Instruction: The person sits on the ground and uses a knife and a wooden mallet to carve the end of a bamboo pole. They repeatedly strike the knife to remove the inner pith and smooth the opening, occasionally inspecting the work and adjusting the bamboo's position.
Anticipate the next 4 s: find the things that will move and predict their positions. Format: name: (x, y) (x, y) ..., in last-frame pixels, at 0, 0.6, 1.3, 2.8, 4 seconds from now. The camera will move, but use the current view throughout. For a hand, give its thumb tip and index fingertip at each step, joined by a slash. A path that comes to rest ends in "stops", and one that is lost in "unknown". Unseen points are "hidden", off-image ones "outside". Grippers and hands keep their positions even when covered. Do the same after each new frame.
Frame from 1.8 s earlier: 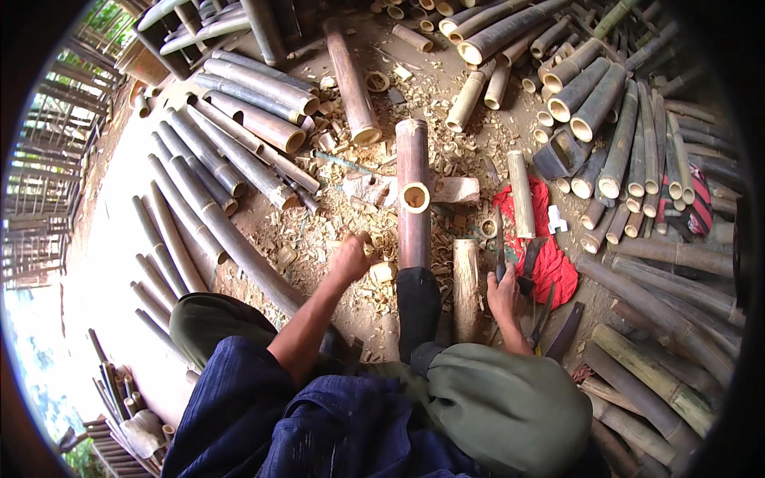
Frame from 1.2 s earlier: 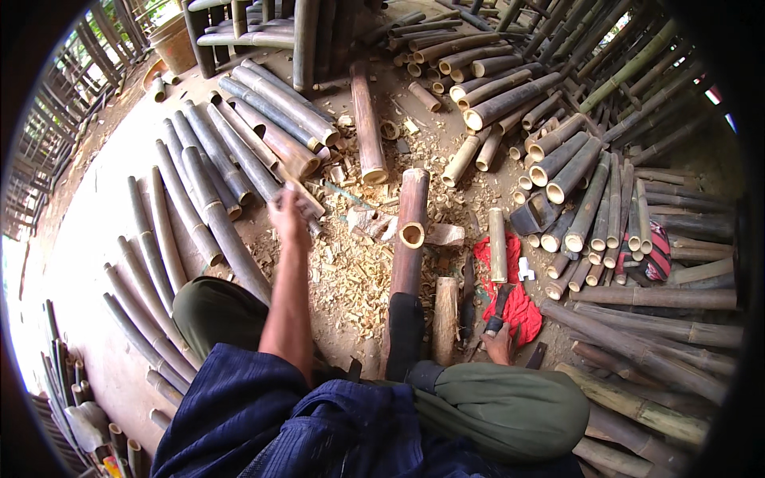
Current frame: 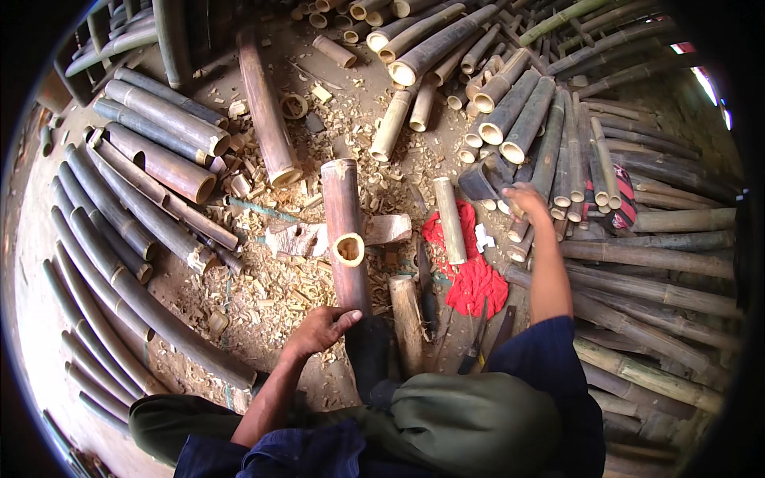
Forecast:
carving knife with black-wrapped handle: (512, 201) (423, 266) (401, 236) (319, 286) (320, 277)
left hand: (360, 316)/(350, 319) (466, 349)/(489, 308) (405, 252)/(422, 203) (283, 295)/(281, 295) (293, 292)/(287, 283)
right hand: (507, 189)/(510, 191) (418, 267)/(413, 260) (394, 244)/(390, 231) (343, 271)/(321, 282) (344, 259)/(331, 260)

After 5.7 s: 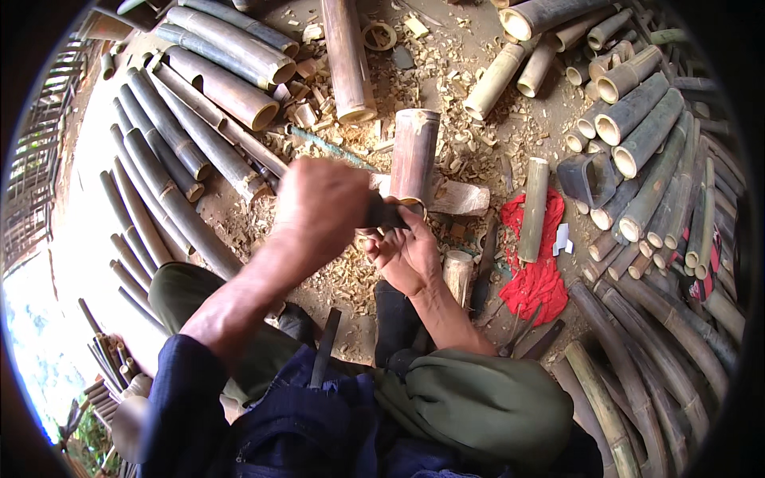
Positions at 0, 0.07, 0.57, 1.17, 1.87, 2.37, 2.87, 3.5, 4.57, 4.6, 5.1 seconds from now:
carving knife with black-wrapped handle: (373, 210) (389, 214) (343, 229) (440, 264) (469, 227) (446, 168) (480, 240) (461, 251) (360, 282) (360, 273) (379, 290)
left hand: (340, 210)/(337, 211) (346, 205)/(345, 210) (322, 245)/(313, 229) (454, 298)/(494, 283) (479, 254)/(512, 211) (443, 185)/(414, 119) (477, 266)/(505, 184) (471, 276)/(487, 213) (328, 300)/(324, 283) (326, 292)/(323, 275) (365, 317)/(353, 287)
right hand: (401, 210)/(383, 206) (408, 207)/(391, 201) (389, 214)/(369, 216) (435, 260)/(436, 250) (488, 213)/(492, 201) (435, 171)/(438, 163) (474, 256)/(470, 235) (451, 260)/(444, 237) (399, 248)/(377, 255) (397, 245)/(373, 252) (410, 246)/(393, 258)

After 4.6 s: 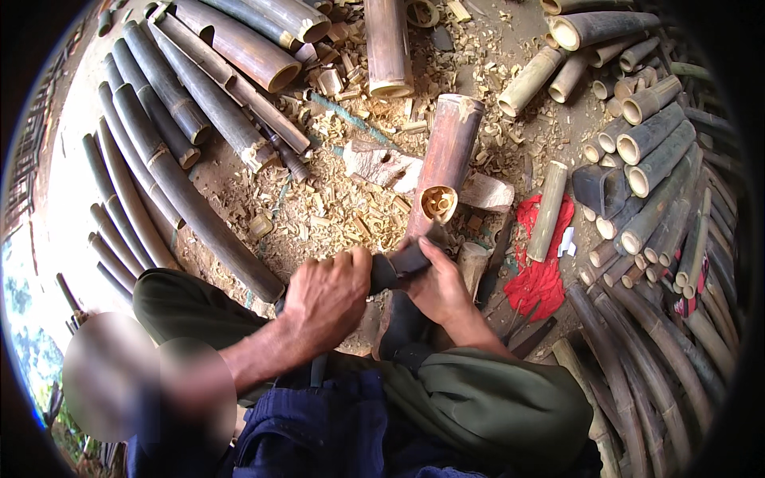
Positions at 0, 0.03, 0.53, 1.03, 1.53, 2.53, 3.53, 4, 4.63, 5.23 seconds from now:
carving knife with black-wrapped handle: (385, 271) (387, 262) (401, 280) (387, 267) (384, 260) (380, 248) (441, 216) (474, 235) (488, 225) (494, 166)
left hand: (349, 288)/(348, 269) (350, 279)/(349, 261) (385, 308)/(374, 275) (395, 300)/(374, 279) (421, 233)/(421, 228) (376, 282)/(365, 258) (400, 216)/(397, 214) (482, 262)/(525, 247) (496, 250)/(535, 211) (495, 187)/(483, 116)
right hand: (427, 238)/(403, 243) (426, 236)/(401, 240) (438, 238)/(418, 248) (411, 226)/(407, 232) (449, 203)/(432, 198) (408, 222)/(397, 230) (434, 197)/(415, 195) (477, 245)/(483, 231) (501, 204)/(506, 194) (472, 170)/(473, 158)

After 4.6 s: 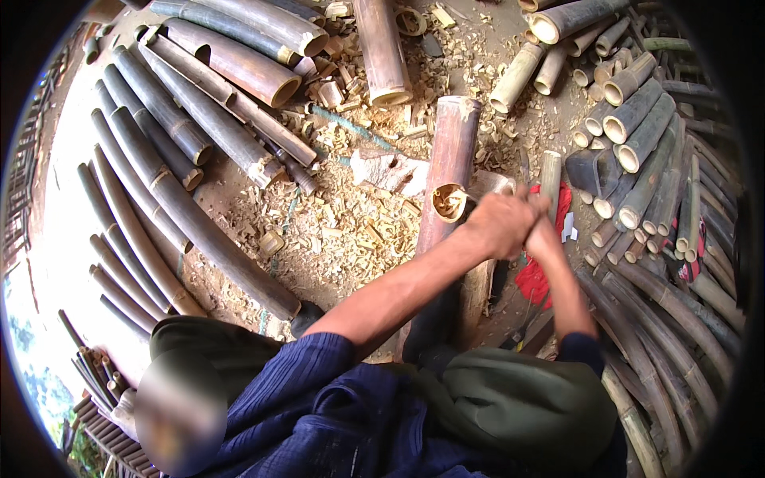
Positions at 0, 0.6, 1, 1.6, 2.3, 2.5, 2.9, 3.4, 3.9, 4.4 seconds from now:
carving knife with black-wrapped handle: (490, 215) (491, 157) (507, 225) (498, 247) (448, 257) (416, 287) (414, 233) (444, 285) (426, 204) (480, 239)
left hand: (502, 237)/(533, 195) (494, 176)/(477, 111) (518, 240)/(537, 165) (502, 261)/(522, 202) (467, 278)/(499, 239) (401, 314)/(395, 264) (370, 229)/(368, 224) (451, 315)/(424, 294) (387, 204)/(382, 207) (492, 278)/(530, 256)
right hand: (499, 194)/(502, 184) (470, 165)/(469, 153) (507, 233)/(495, 210) (482, 251)/(475, 232) (478, 246)/(474, 214) (448, 251)/(430, 256) (433, 221)/(414, 222) (442, 255)/(440, 264) (437, 195)/(419, 196) (471, 235)/(470, 228)

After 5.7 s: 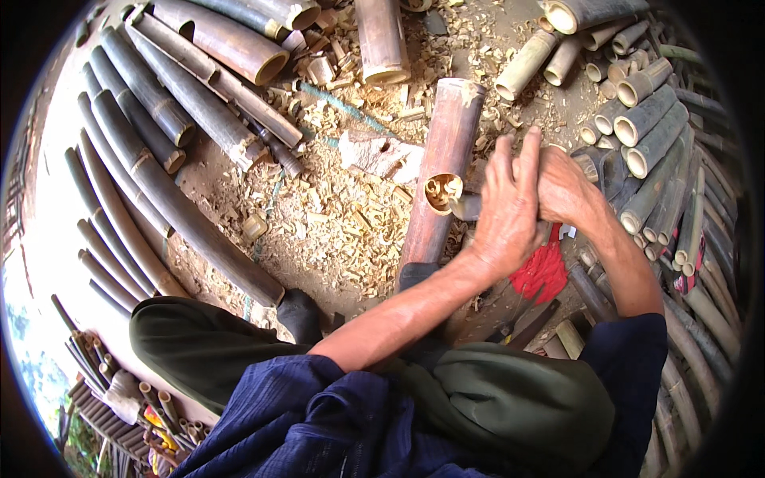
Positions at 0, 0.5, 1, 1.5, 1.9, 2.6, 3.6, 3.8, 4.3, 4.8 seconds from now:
carving knife with black-wrapped handle: (493, 203) (476, 247) (455, 245) (509, 281) (519, 278) (518, 300) stops
wooden-handled chisel: (277, 148) (277, 148) (277, 148) (277, 148) (261, 133) (431, 119) (486, 221) (481, 225) (519, 166) (491, 167)
worn wooden club mallet: (480, 263) (480, 263) (480, 263) (480, 263) (480, 263) (472, 292) (578, 308) (621, 325) (612, 323) (589, 271)
left hand: (527, 210)/(527, 130) (494, 265)/(532, 212) (471, 271)/(510, 232) (286, 177)/(299, 150) (285, 131)/(282, 115) (457, 99)/(465, 94) (510, 246)/(506, 227) (508, 247)/(507, 226) (560, 185)/(549, 182) (526, 205)/(534, 192)
right hand: (511, 197)/(512, 176) (480, 258)/(477, 231) (453, 248)/(456, 216) (498, 273)/(510, 266) (509, 289)/(526, 284) (434, 320)/(460, 311) (513, 322)/(555, 299) (533, 343)/(575, 304) (529, 333)/(565, 301) (538, 285)/(591, 248)

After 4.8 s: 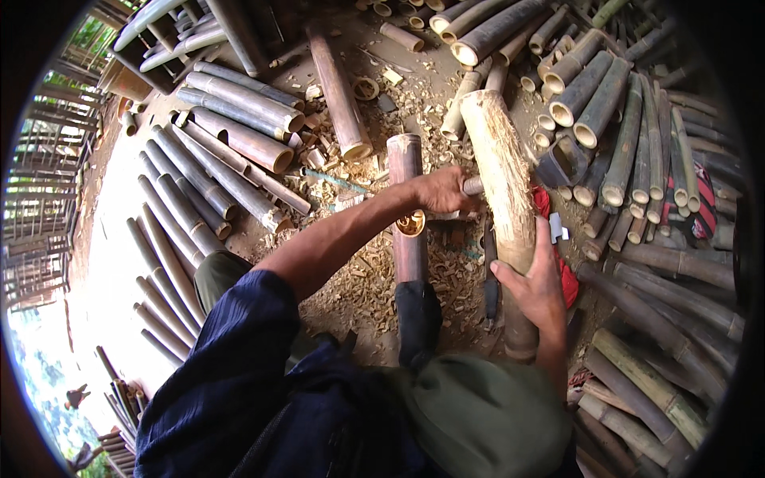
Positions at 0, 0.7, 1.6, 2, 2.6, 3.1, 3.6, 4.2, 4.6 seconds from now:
wooden-handled chisel: (445, 191) (383, 201) (398, 214) (403, 213) (395, 222) (382, 208) (371, 195) (360, 224) (355, 239)
worn wooden club mallet: (507, 215) (471, 207) (344, 190) (352, 192) (326, 188) (325, 214) (331, 180) (357, 201) (469, 216)
left hand: (485, 212)/(493, 202) (386, 174)/(394, 182) (398, 187)/(394, 175) (401, 189)/(406, 183) (400, 205)/(407, 219) (397, 202)/(408, 198) (352, 178)/(353, 173) (380, 181)/(380, 174) (343, 233)/(341, 235)
right hand: (502, 265)/(542, 217) (493, 274)/(527, 194) (401, 206)/(303, 181) (432, 221)/(350, 170) (420, 227)/(322, 162) (422, 234)/(319, 195) (445, 228)/(353, 153) (422, 224)/(347, 180) (468, 262)/(504, 215)

